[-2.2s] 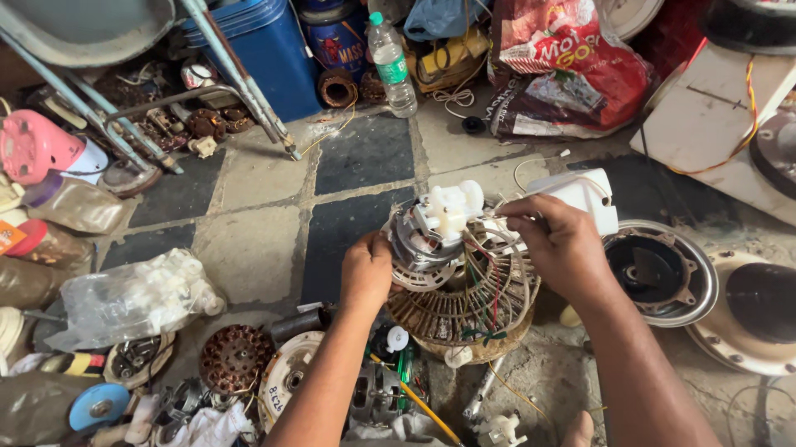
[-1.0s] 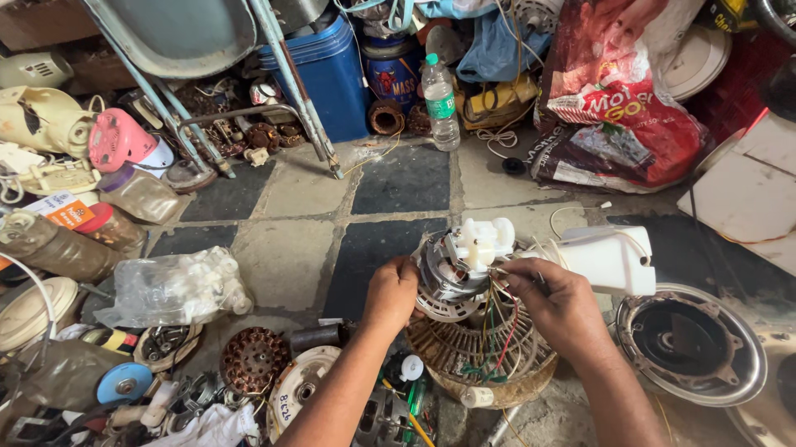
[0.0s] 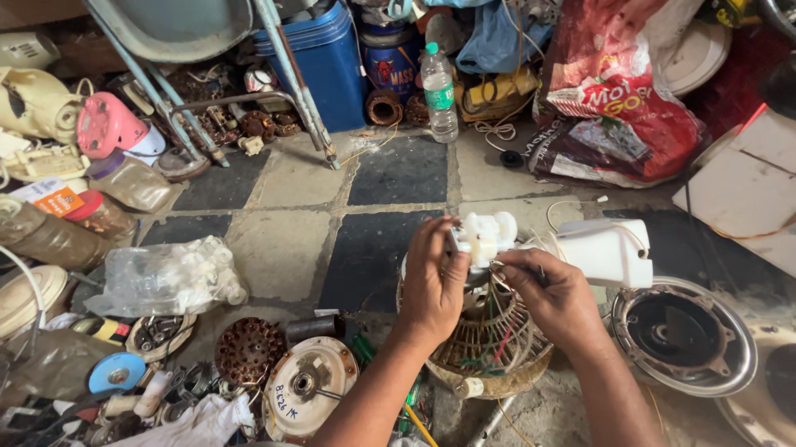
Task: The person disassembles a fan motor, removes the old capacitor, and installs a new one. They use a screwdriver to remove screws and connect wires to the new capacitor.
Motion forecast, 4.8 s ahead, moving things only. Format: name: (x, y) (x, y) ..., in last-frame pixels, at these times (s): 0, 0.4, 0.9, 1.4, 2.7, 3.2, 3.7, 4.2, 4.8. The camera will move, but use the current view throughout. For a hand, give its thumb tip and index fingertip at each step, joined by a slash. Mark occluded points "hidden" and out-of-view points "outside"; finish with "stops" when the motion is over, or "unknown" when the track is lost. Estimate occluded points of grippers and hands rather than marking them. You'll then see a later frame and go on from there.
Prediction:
left hand: (463, 250)/(452, 218) (457, 242)/(451, 218) (441, 235)/(448, 207) (447, 240)/(447, 208) (447, 246)/(445, 210) (449, 252)/(445, 209) (458, 259)/(450, 211) (450, 250)/(455, 218) (457, 254)/(458, 215)
right hand: (505, 273)/(499, 262) (497, 272)/(490, 258) (500, 270)/(495, 259) (496, 269)/(494, 256) (491, 262)/(497, 252) (495, 263)/(502, 255) (495, 266)/(509, 245) (475, 269)/(476, 255) (481, 265)/(476, 257)

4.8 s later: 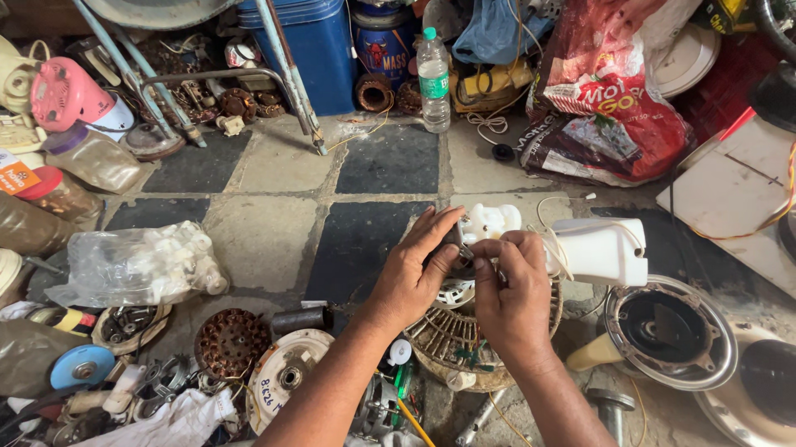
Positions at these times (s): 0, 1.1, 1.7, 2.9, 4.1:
left hand: (459, 249)/(461, 209) (467, 257)/(462, 211) (472, 269)/(455, 210) (457, 240)/(447, 209) (448, 244)/(441, 244)
right hand: (482, 260)/(479, 252) (492, 265)/(484, 250) (486, 264)/(479, 254) (506, 268)/(507, 260) (482, 265)/(490, 231)

